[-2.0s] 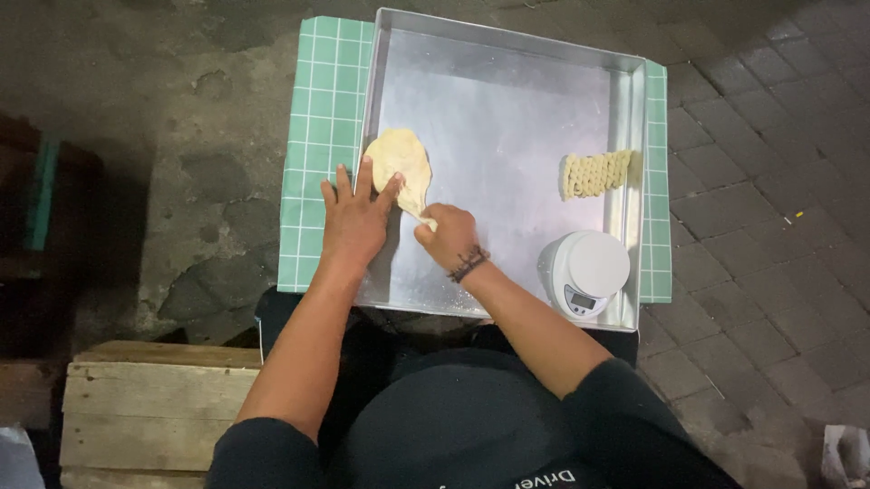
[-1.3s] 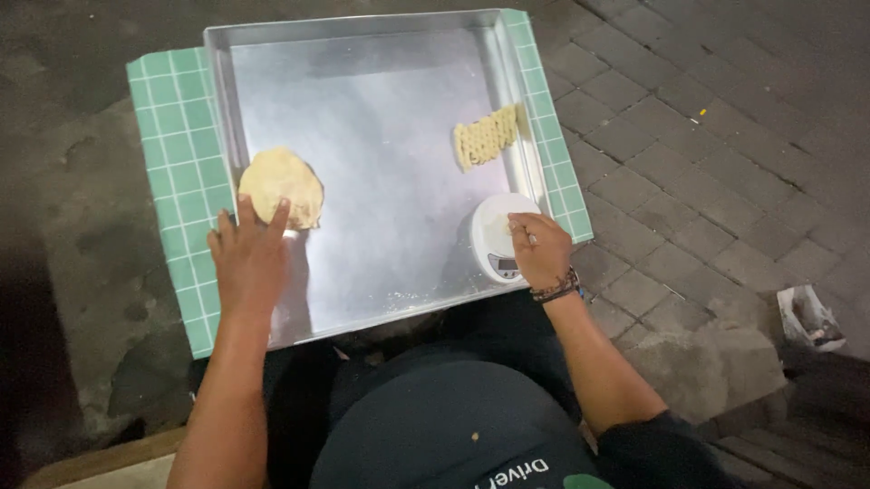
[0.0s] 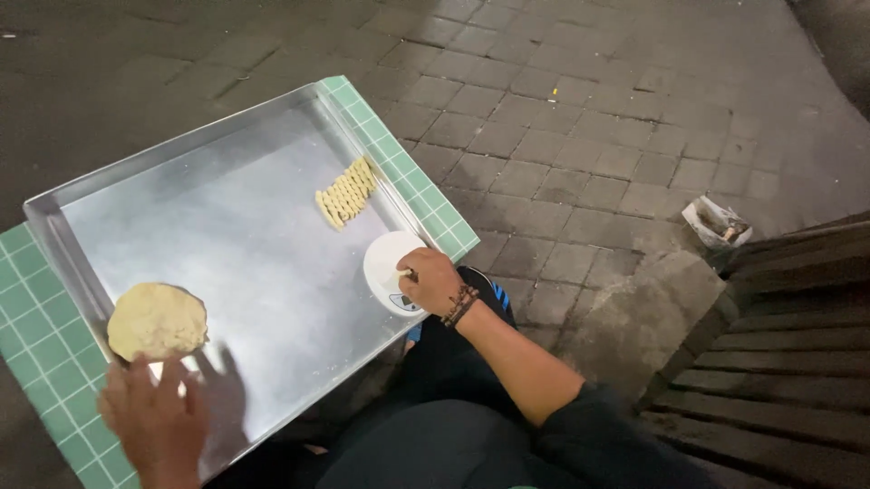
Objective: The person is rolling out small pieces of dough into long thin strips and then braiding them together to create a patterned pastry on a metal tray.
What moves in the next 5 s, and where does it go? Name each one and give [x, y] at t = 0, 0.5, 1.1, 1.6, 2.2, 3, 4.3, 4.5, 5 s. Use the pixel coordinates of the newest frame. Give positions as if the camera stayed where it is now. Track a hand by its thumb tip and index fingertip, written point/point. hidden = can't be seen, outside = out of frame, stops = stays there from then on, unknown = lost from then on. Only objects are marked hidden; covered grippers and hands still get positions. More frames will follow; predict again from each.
left hand: [186, 374]/[178, 358] [300, 354]/[292, 334] [268, 342]/[271, 329] [203, 382]/[220, 371] [227, 389]/[232, 380] [317, 406]/[277, 330] [304, 376]/[252, 305] [330, 364]/[287, 308] [272, 396]/[211, 312]
right hand: [404, 276]/[399, 266] [385, 273]/[387, 267] [294, 380]/[282, 377] [224, 368]/[227, 370] [193, 343]/[186, 338] [284, 290]/[251, 293] [307, 315]/[227, 319] [314, 348]/[240, 294] [289, 338]/[232, 334]

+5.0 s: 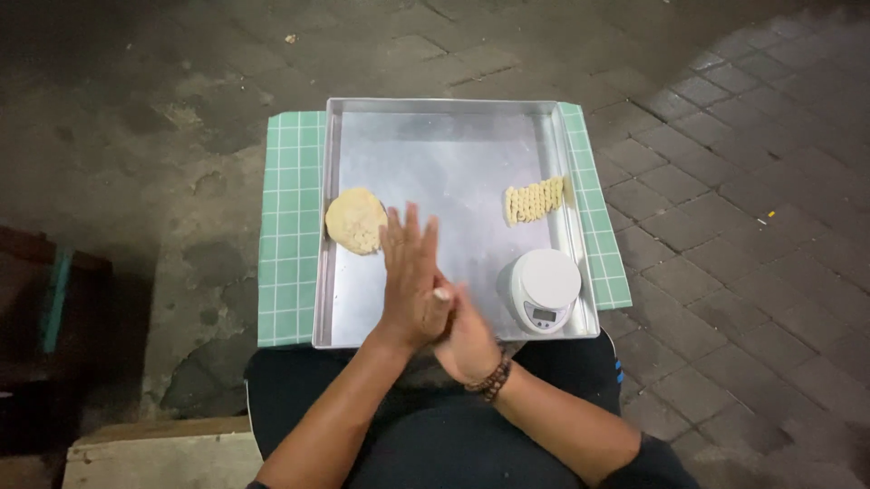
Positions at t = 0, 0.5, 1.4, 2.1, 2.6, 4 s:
small piece of dough: hidden hidden [431, 305] [440, 292] [437, 288] hidden
left hand: [451, 308]/[443, 226] [425, 273]/[424, 251] [431, 307]/[429, 308] [353, 244]/[342, 227] [373, 257]/[344, 229] [382, 249]/[395, 238]
right hand: [465, 280]/[425, 254] [436, 280]/[420, 269] [434, 307]/[437, 296] [443, 285]/[440, 281] [443, 287]/[435, 276] [424, 308]/[420, 264]

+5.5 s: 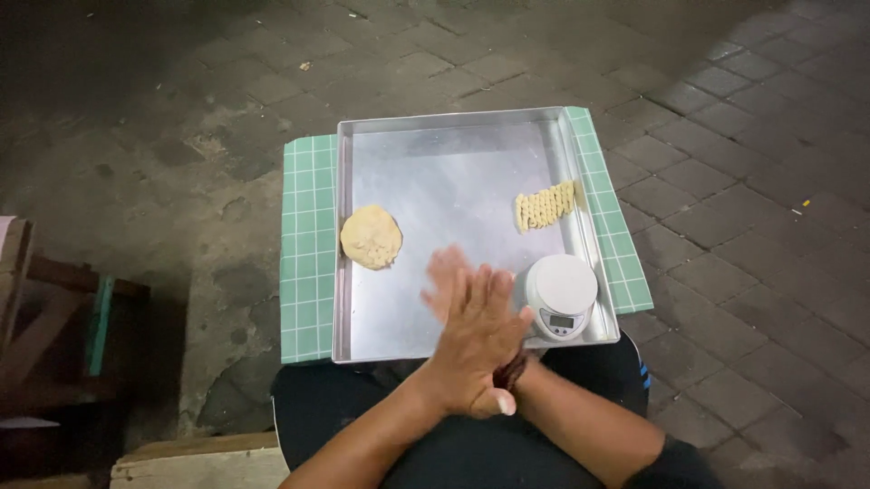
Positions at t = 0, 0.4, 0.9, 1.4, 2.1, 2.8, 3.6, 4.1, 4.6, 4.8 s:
left hand: [513, 413]/[524, 303] [499, 388]/[507, 281] [477, 342]/[466, 254] [510, 382]/[498, 273] [508, 378]/[504, 277] [512, 383]/[507, 279] [501, 370]/[508, 277] [494, 353]/[488, 262] [514, 388]/[519, 286] [488, 353]/[485, 265]
right hand: [525, 265]/[474, 232] [480, 348]/[460, 270] [500, 283]/[451, 256] [475, 281]/[426, 267] [523, 267]/[464, 236] [502, 276]/[446, 254] [517, 260]/[456, 243] [512, 265]/[454, 246] [514, 267]/[461, 245] [504, 266]/[455, 255]

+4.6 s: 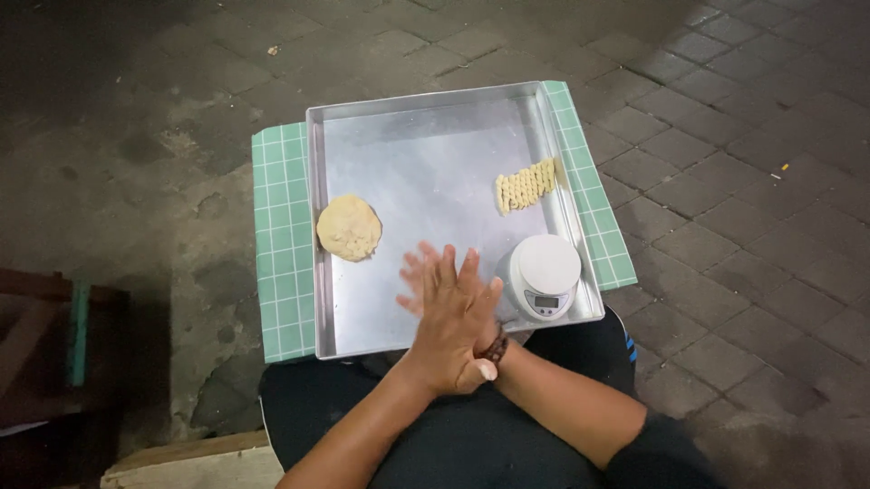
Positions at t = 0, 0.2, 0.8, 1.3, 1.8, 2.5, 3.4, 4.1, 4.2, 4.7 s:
left hand: [497, 378]/[498, 274] [470, 344]/[462, 253] [488, 352]/[488, 265] [478, 338]/[463, 247] [490, 357]/[479, 260] [484, 351]/[480, 264] [473, 336]/[460, 249] [475, 336]/[469, 249] [477, 336]/[465, 249] [495, 362]/[492, 267]
right hand: [494, 253]/[439, 233] [485, 251]/[434, 243] [485, 258]/[432, 243] [483, 249]/[427, 238] [492, 242]/[436, 230] [483, 243]/[429, 233] [471, 253]/[407, 250] [470, 252]/[408, 253] [484, 244]/[418, 243] [488, 241]/[432, 230]

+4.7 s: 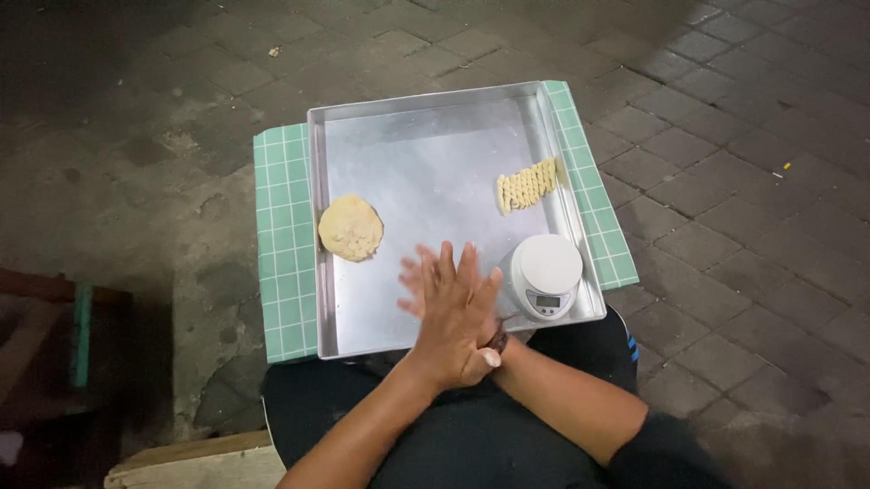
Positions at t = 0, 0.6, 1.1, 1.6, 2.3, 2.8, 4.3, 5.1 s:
left hand: [496, 360]/[493, 265] [489, 344]/[477, 253] [501, 357]/[497, 268] [477, 330]/[468, 250] [484, 329]/[478, 254] [490, 332]/[482, 255] [497, 350]/[489, 261] [496, 349]/[491, 259]
right hand: [489, 240]/[434, 229] [489, 249]/[428, 235] [481, 253]/[423, 237] [489, 243]/[433, 228] [483, 260]/[427, 241] [493, 248]/[433, 232] stops

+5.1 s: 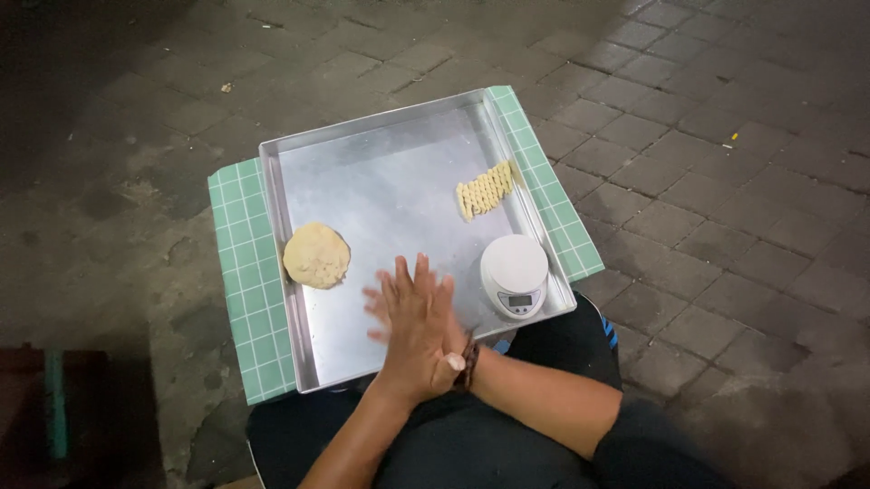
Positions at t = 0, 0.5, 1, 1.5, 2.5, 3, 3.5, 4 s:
left hand: [460, 359]/[444, 271] [447, 343]/[424, 262] [456, 358]/[434, 272] [453, 360]/[439, 272] [458, 360]/[436, 275] [448, 352]/[424, 268] [447, 347]/[417, 268] [454, 356]/[432, 270]

